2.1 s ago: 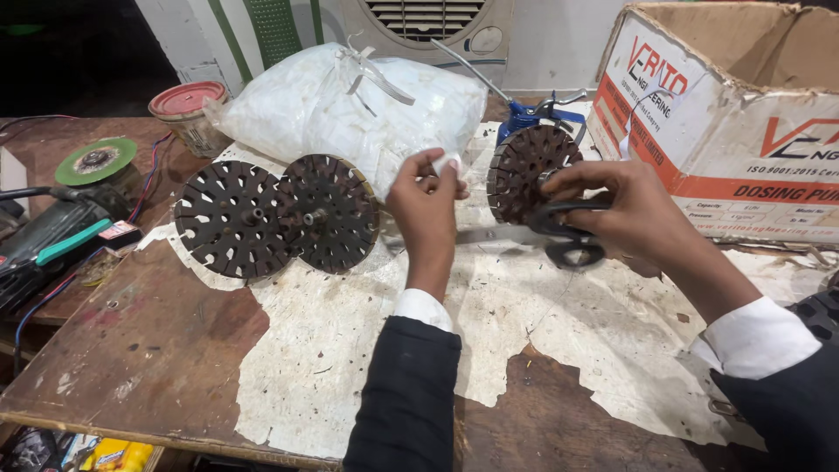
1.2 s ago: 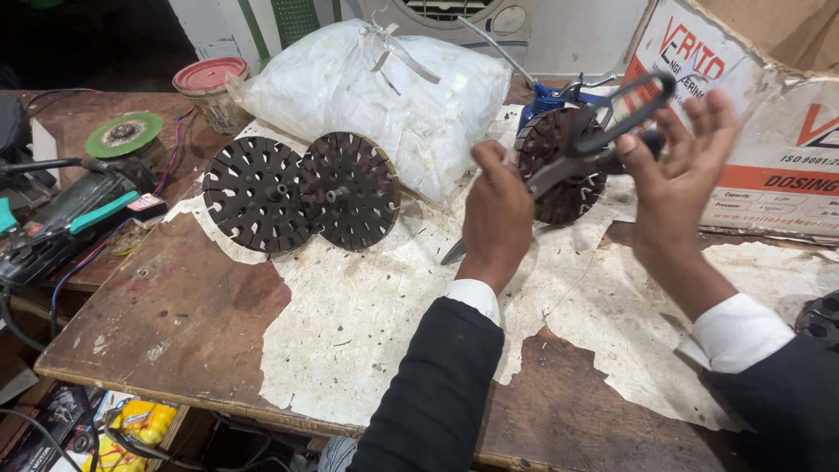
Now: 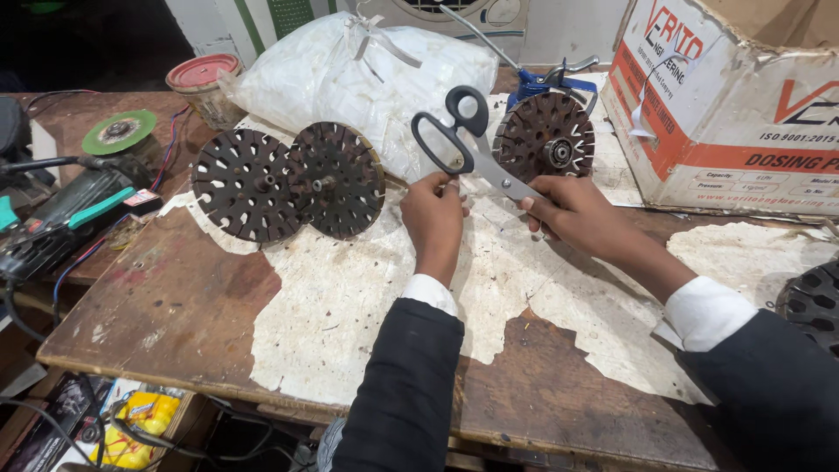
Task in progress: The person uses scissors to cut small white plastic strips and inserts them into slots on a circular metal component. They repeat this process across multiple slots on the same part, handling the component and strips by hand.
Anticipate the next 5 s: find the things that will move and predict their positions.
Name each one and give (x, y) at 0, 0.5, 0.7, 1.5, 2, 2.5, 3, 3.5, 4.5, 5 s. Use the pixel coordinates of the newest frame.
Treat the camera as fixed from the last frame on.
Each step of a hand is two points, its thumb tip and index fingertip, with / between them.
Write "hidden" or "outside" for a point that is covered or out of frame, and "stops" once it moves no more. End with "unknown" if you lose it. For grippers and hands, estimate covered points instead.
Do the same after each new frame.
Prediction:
black-handled scissors: (506, 184) (504, 183) (510, 186) (546, 202) (529, 215) (524, 205) (496, 192) (505, 205) (520, 200) (518, 214)
left hand: (455, 180)/(457, 176) (449, 204)/(452, 198) (444, 200)/(441, 198) (432, 199)/(425, 207) (406, 172)/(415, 199) (418, 157)/(388, 147) (402, 149)/(406, 153) (417, 150)/(395, 155) (387, 154)/(394, 159) (378, 161)/(391, 164)
right hand: (524, 200)/(531, 217) (524, 199)/(533, 202) (527, 203)/(536, 203) (571, 213)/(569, 203) (550, 225)/(547, 210) (545, 219)/(541, 207) (511, 203)/(511, 197) (521, 215)/(527, 216) (536, 211)/(538, 202) (541, 219)/(538, 211)

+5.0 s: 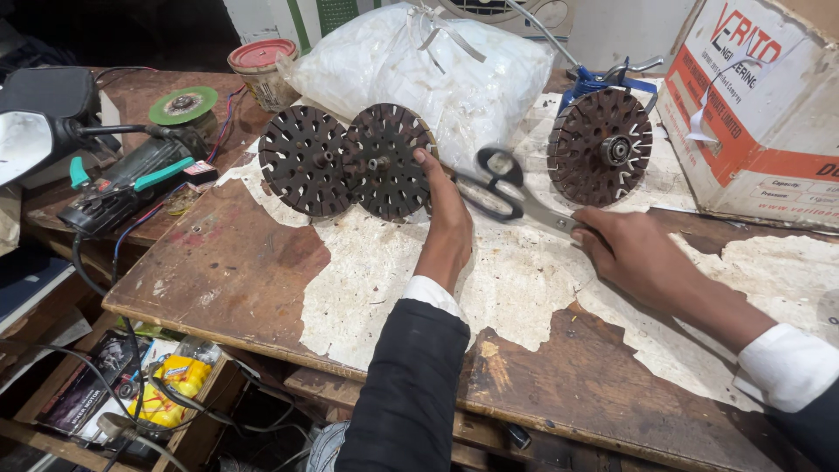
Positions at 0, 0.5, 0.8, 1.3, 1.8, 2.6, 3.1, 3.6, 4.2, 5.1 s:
black-handled scissors: (560, 222) (577, 197) (564, 217) (572, 220) (573, 212) (588, 196) (583, 198) (581, 202) (579, 207) (584, 198)
small white plastic strip: hidden hidden hidden hidden hidden (495, 224) (508, 198) (502, 206) (500, 210) hidden
left hand: (419, 155)/(429, 162) (427, 148)/(435, 153) (418, 150)/(451, 166) (406, 157)/(429, 161) (412, 155)/(449, 160) (504, 245)/(499, 221) (518, 204)/(513, 190) (502, 212)/(498, 206) (492, 215)/(500, 209) (490, 221)/(502, 216)
right hand: (585, 228)/(581, 220) (590, 214)/(592, 205) (584, 228)/(584, 220) (598, 229)/(591, 224) (590, 227)/(592, 224) (601, 211)/(604, 210) stops

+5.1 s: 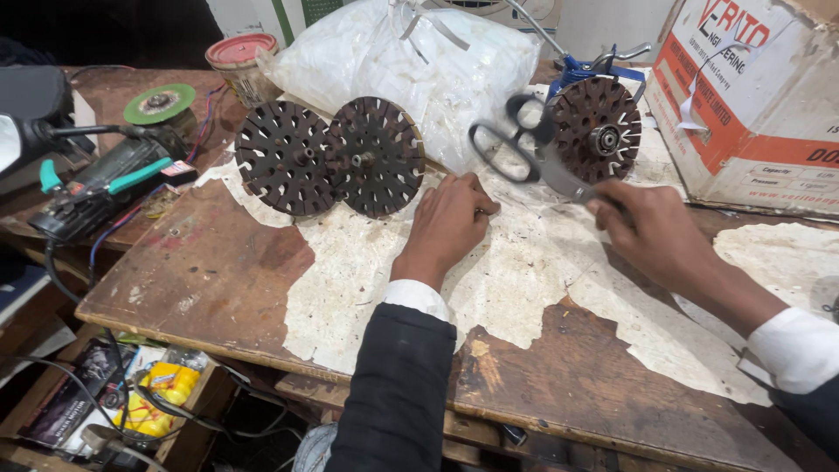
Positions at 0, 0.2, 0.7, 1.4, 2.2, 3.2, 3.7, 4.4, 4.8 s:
black-handled scissors: (575, 191) (573, 201) (578, 195) (580, 191) (575, 205) (579, 192) (580, 203) (573, 211) (572, 217)
left hand: (480, 218)/(492, 212) (481, 215)/(492, 210) (480, 219)/(490, 213) (484, 224)/(491, 216) (485, 223)/(491, 212) (484, 234)/(498, 219) (488, 237)/(503, 223) (493, 224)/(490, 219) (499, 227)/(495, 210)
right hand: (592, 210)/(590, 205) (592, 216)/(593, 209) (595, 217)/(590, 212) (591, 217)/(592, 211) (592, 215)/(593, 207) (592, 219)/(595, 219) (596, 216)/(599, 214) (591, 230)/(601, 209) (545, 239)/(548, 225)

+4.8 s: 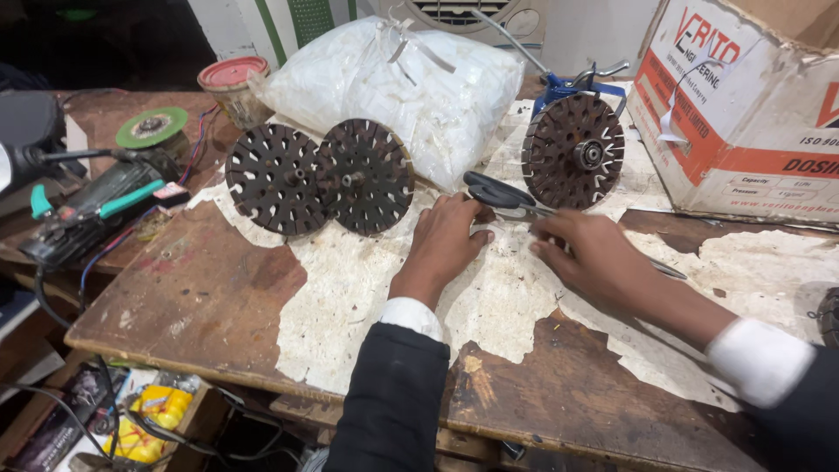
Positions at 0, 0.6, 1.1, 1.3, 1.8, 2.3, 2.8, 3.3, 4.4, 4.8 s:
small white plastic strip: (493, 227) (502, 216) (505, 215) (517, 198) (508, 191) (506, 189) (516, 196) stops
left hand: (490, 238)/(486, 221) (504, 218)/(495, 214) (502, 203)/(505, 204) (512, 185)/(513, 184) (504, 175)/(507, 174) (502, 176)/(505, 177) (510, 186)/(511, 189) (504, 183)/(509, 182) stops
right hand: (535, 249)/(538, 235) (511, 209)/(505, 220) (515, 208)/(511, 210) (525, 188)/(515, 192) (518, 183)/(513, 181) (518, 177)/(514, 178) (521, 188)/(516, 194) (518, 187)/(514, 192) (523, 192)/(515, 191) (512, 196)/(515, 197)

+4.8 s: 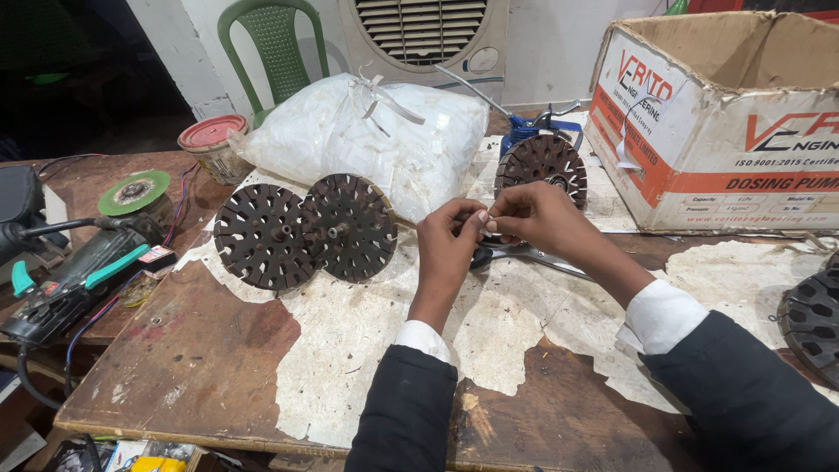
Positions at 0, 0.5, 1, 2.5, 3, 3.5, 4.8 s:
small white plastic strip: (488, 223) (482, 215) (480, 202) (481, 210) (579, 166) (534, 181) (523, 179)
slotted round metal stator with bearing: (541, 177) (541, 177) (541, 177) (541, 177) (545, 188) (527, 210) (527, 210)
left hand: (483, 212)/(483, 207) (476, 207)/(481, 219) (475, 206)/(471, 195) (472, 208)/(480, 204) (524, 192)/(495, 151) (504, 181)/(485, 174) (510, 201)/(507, 183)
right hand: (488, 225)/(491, 225) (494, 214)/(491, 204) (494, 206)/(486, 196) (496, 222)/(490, 207) (592, 158)/(587, 161) (545, 182)/(542, 179) (531, 178)/(532, 167)

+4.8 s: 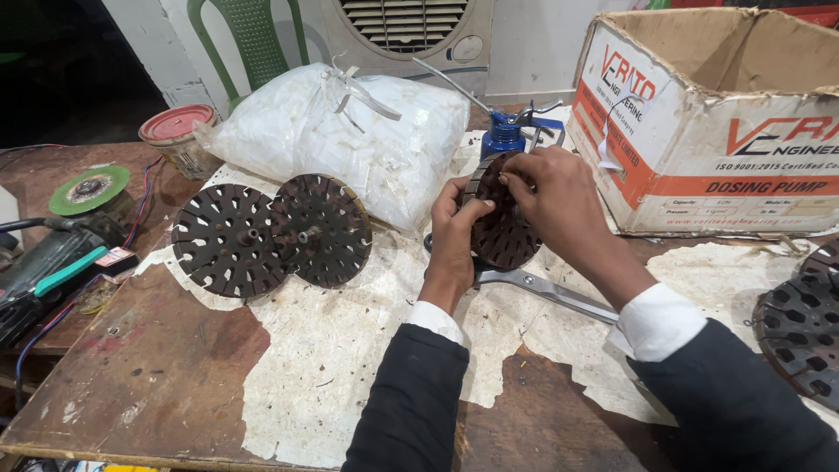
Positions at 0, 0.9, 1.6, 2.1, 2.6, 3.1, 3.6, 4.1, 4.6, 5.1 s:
slotted round metal stator with bearing: (505, 214) (505, 211) (501, 215) (501, 213) (503, 215) (503, 214) (538, 211) (586, 222) (596, 237) (585, 230)
left hand: (488, 202)/(486, 183) (481, 186)/(478, 170) (497, 180)/(482, 181) (495, 180)/(484, 179) (497, 179)/(484, 184) (436, 165)/(473, 174) (535, 185)/(539, 175) (571, 225)/(567, 195) (590, 241)/(586, 213) (582, 217)/(567, 208)
right hand: (509, 179)/(511, 168) (500, 195)/(505, 158) (493, 224)/(495, 149) (493, 224)/(498, 150) (490, 228)/(497, 150) (479, 230)/(496, 149) (579, 134)/(557, 149) (601, 145)/(596, 160) (602, 162)/(605, 181) (583, 155)/(588, 175)

